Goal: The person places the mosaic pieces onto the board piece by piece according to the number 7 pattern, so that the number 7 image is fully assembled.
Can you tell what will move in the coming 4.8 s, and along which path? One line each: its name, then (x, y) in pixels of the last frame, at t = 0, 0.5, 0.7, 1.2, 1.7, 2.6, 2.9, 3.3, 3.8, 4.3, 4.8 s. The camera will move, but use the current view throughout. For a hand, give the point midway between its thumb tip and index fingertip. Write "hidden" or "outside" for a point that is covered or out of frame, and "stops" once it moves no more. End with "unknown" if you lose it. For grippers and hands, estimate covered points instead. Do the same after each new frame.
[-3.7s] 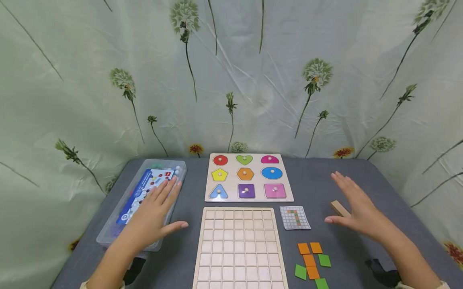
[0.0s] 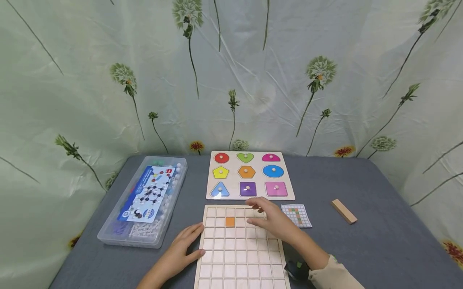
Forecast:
green square mosaic tile: (327, 259) (327, 259) (327, 259) (328, 258) (299, 228) (243, 218) (242, 221) stops
right hand: (245, 213) (296, 233) (310, 246) (325, 263) (296, 231) (240, 221) (239, 224) (239, 223) (243, 220) (283, 230) (295, 244)

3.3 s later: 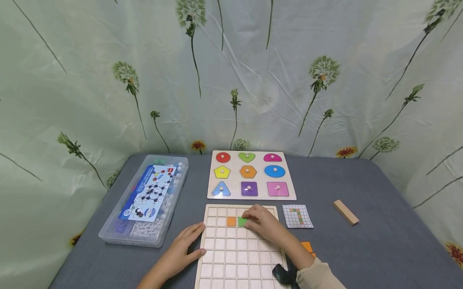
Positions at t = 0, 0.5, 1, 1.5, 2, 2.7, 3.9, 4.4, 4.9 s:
orange square mosaic tile: (307, 246) (307, 246) (307, 246) (304, 246) (299, 246) (265, 215) (251, 222) stops
right hand: (240, 223) (244, 220) (285, 230) (296, 245) (296, 252) (263, 219) (251, 221) (285, 238) (297, 272)

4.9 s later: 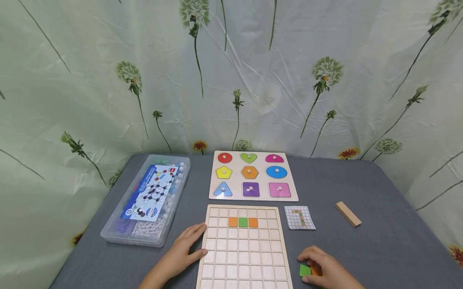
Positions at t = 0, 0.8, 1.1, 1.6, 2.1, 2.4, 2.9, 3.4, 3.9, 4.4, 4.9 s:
green square mosaic tile: (305, 271) (280, 235) (260, 223) (254, 233) stops
orange square mosaic tile: (313, 261) (313, 261) (313, 261) (313, 261) (313, 261) (313, 261) (314, 259) (311, 253) (274, 244) (258, 245) (254, 245)
right hand: (299, 273) (275, 239) (254, 227) (250, 237) (256, 232) (283, 234) (309, 259) (309, 258) (271, 247) (254, 248) (253, 248)

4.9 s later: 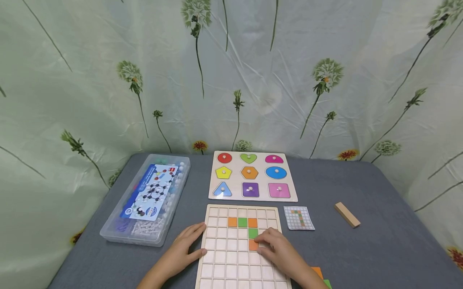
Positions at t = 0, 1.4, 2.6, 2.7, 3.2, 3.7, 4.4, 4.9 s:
green square mosaic tile: (328, 283) (322, 282) (284, 254) (275, 253) (256, 258) stops
orange square mosaic tile: (318, 271) (318, 271) (318, 271) (318, 271) (318, 271) (318, 271) (298, 248) (284, 251)
right hand: (253, 248) (314, 282) (280, 258) (271, 257) (253, 262) (256, 258) (294, 252) (281, 256)

